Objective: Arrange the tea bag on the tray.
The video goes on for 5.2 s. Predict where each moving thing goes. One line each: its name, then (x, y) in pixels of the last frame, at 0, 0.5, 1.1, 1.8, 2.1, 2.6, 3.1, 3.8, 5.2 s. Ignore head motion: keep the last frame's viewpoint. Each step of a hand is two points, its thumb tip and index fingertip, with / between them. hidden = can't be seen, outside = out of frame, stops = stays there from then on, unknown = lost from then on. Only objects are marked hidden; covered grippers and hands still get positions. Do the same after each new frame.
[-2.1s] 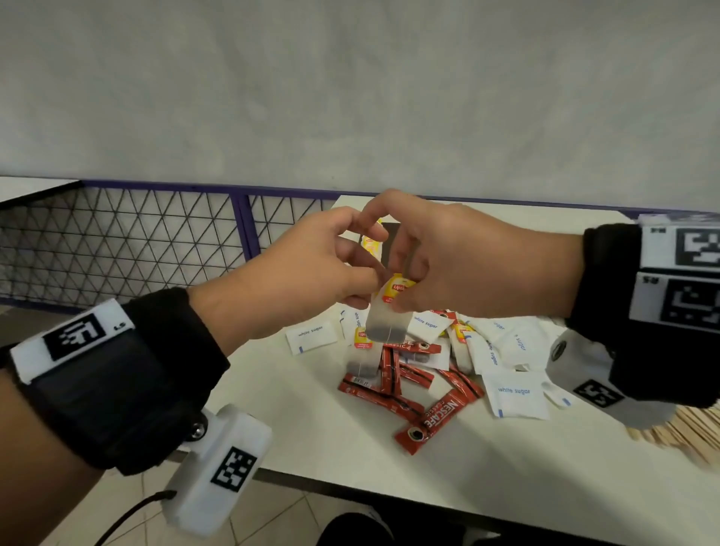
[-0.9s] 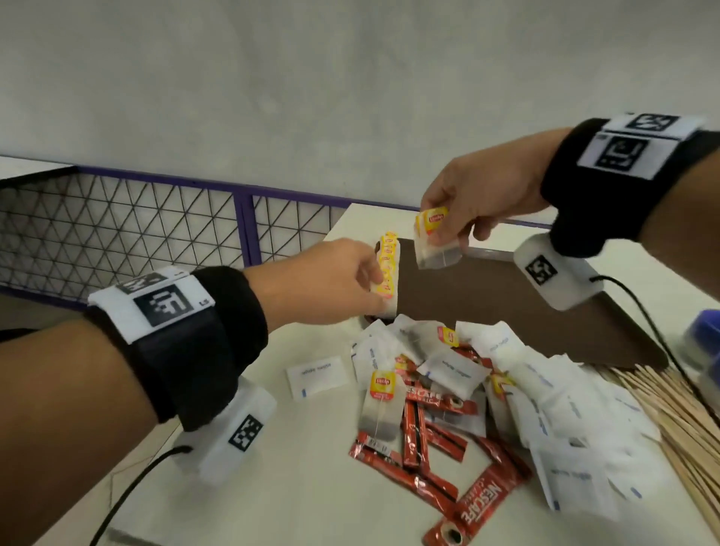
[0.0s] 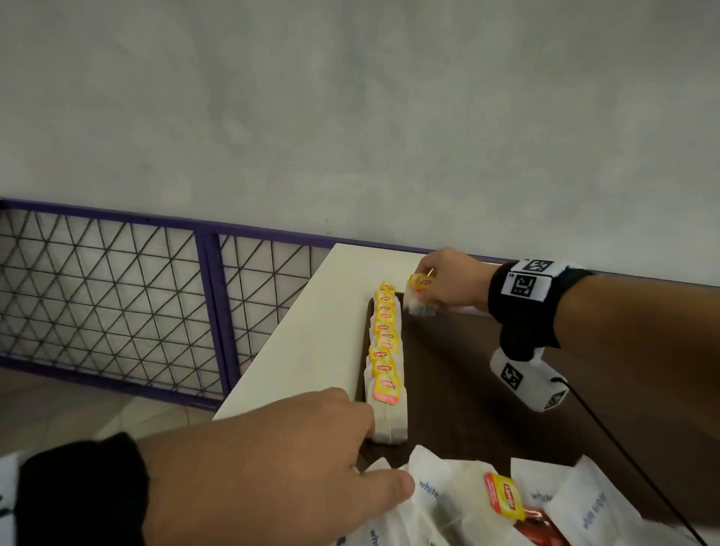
tea bag with yellow tag: outside outside outside outside outside (434, 543) outside hidden hidden
tea bag with yellow tag: (478, 504) (478, 504) (478, 504) (478, 511) (483, 512) outside hidden hidden hidden
left hand: (428, 468)/(397, 430) (423, 476)/(394, 430) (431, 473)/(395, 436) outside outside outside unknown
right hand: (425, 297)/(416, 286) (419, 300)/(426, 272) (422, 321)/(422, 314) (496, 493)/(511, 497) (493, 500)/(508, 491) outside unknown

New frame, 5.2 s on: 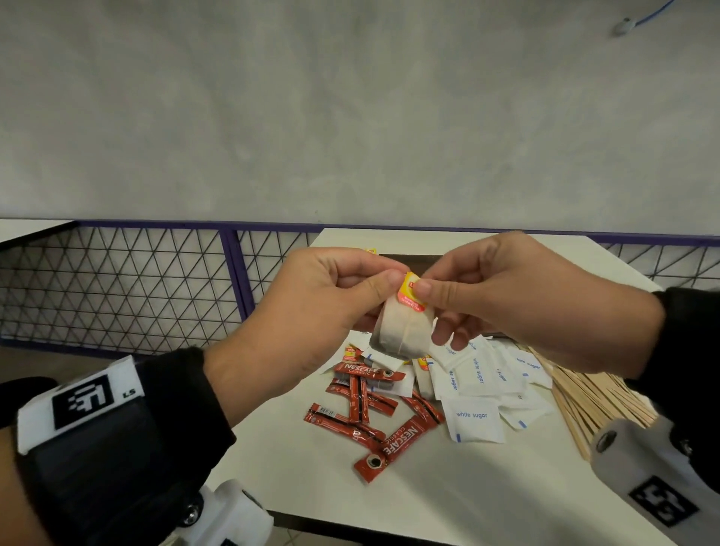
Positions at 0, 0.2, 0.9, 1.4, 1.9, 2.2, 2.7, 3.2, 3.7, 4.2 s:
tea bag with yellow tag: (391, 322) (390, 328) (410, 329) (438, 294) (391, 257) (365, 260) stops
tea bag with yellow tag: (405, 320) (402, 327) (414, 330) (439, 296) (391, 258) (365, 262) stops
left hand: (394, 279)/(407, 274) (396, 284)/(409, 280) (403, 296)/(408, 269) (358, 364)/(364, 326) (341, 347)/(341, 322) (342, 346)/(344, 318) (338, 346)/(339, 322) (338, 345)/(339, 321) (340, 341)/(337, 325) (339, 344)/(337, 329)
right hand: (415, 291)/(415, 304) (416, 302)/(416, 310) (411, 305)/(413, 300) (430, 281)/(435, 280) (390, 250)/(393, 250) (367, 256)/(373, 254) (369, 264)/(371, 246) (372, 272)/(374, 250) (374, 274)/(369, 270) (373, 271)/(371, 267)

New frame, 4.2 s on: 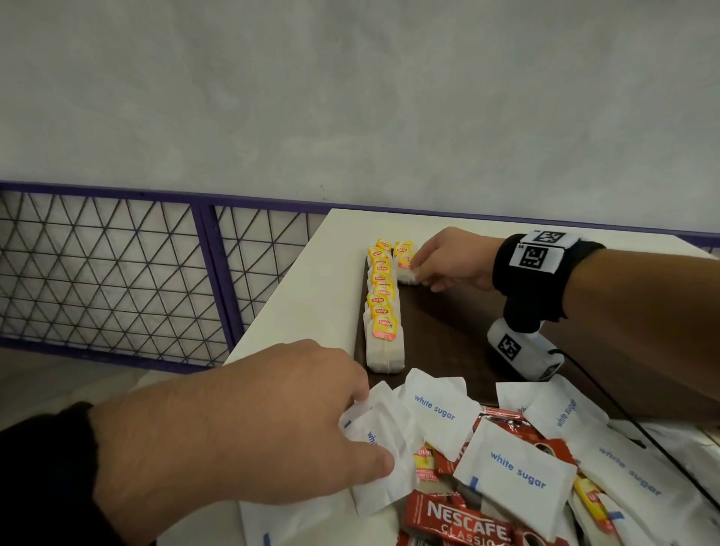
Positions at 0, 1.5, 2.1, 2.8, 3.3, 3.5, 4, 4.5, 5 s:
small stack of tea bags: (594, 512) (589, 532) outside outside outside outside outside outside outside
left hand: (411, 454)/(388, 399) outside outside outside outside outside outside outside unknown

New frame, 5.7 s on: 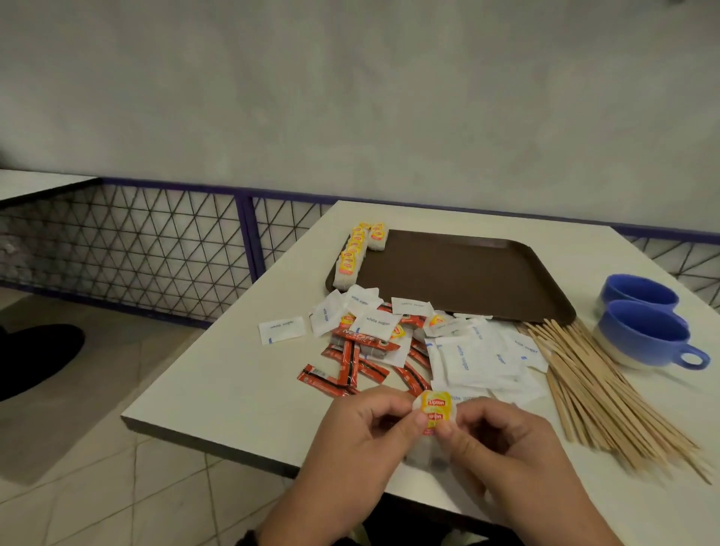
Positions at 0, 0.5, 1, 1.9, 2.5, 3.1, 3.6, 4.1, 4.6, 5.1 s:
small stack of tea bags: (432, 428) (443, 321) (411, 227) (375, 241) stops
left hand: (425, 416)/(432, 417) (357, 380)/(369, 383) (327, 277)/(325, 276) (346, 301)/(337, 287) unknown
right hand: (439, 431)/(441, 433) (445, 326)/(434, 332) (405, 222)/(409, 222) (373, 243)/(380, 241) (378, 252)/(384, 232) (384, 249)/(383, 238) (380, 250)/(382, 247) (395, 260)/(393, 258) (472, 435)/(469, 428) (480, 430)/(483, 434)

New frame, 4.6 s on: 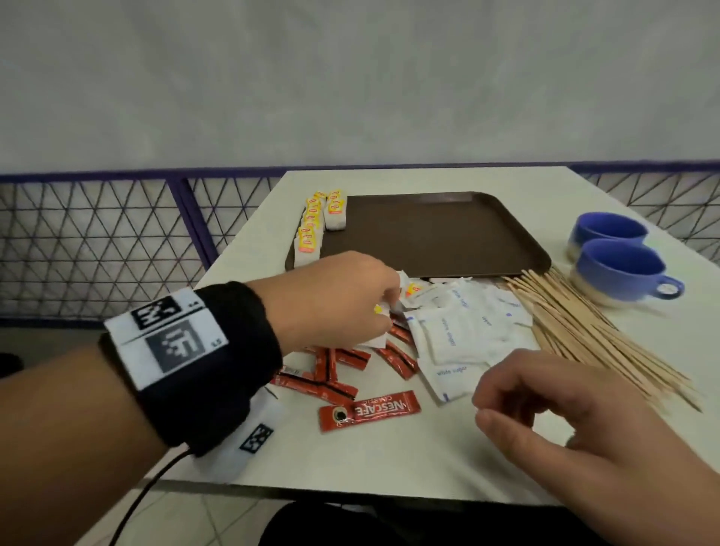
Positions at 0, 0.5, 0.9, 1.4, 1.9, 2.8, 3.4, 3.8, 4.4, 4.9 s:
tea bag with yellow tag: (417, 293) (415, 291) (396, 300) (478, 382) (490, 408) (498, 405) (491, 404) (489, 410) (493, 417) (488, 421)
tea bag with yellow tag: (376, 313) (376, 313) (376, 313) (376, 313) (377, 312) (367, 288) (451, 366) (453, 385) (458, 397) (462, 401)
left hand: (396, 316)/(402, 303) (407, 306)/(403, 304) (404, 301)/(401, 300) (485, 428)/(475, 422) (378, 315)/(374, 315) (374, 284)/(358, 300) (473, 355)/(474, 356) (463, 381)/(450, 348) (462, 396)/(453, 357) (453, 395)/(462, 371)
right hand: (482, 427)/(476, 417) (484, 411)/(488, 417) (489, 398)/(498, 410) (490, 367)/(481, 384) (495, 390)/(499, 400) (505, 397)/(503, 397) (507, 405)/(486, 372) (498, 402)/(485, 388) (493, 401)/(488, 408) (484, 403)/(482, 412)

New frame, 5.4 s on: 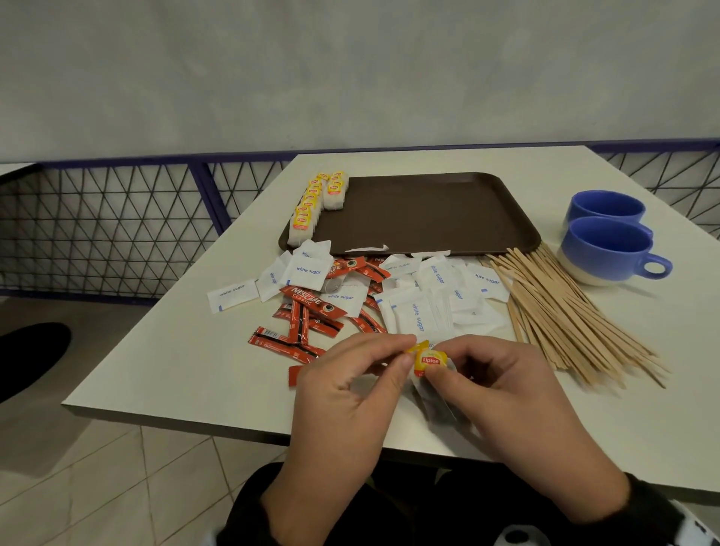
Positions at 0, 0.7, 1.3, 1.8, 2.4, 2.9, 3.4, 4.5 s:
tea bag with yellow tag: (435, 383) (438, 372) (425, 385) (424, 388) (427, 379) (460, 360) (438, 384) (419, 371)
tea bag with yellow tag: (417, 362) (393, 356) (405, 366) (408, 381) (398, 364) (393, 359) (396, 366) (402, 363)
left hand: (406, 360)/(417, 337) (390, 356)/(380, 320) (398, 363)/(397, 350) (405, 360)/(410, 347) (387, 344)/(399, 334) (381, 345)/(374, 319) (386, 349)/(392, 338) (409, 363)/(400, 343)
right hand: (425, 364)/(420, 373) (439, 372)/(427, 344) (427, 379)/(414, 371) (424, 383)/(407, 369) (427, 382)/(429, 348) (463, 352)/(472, 324) (453, 379)/(443, 364) (428, 364)/(440, 365)

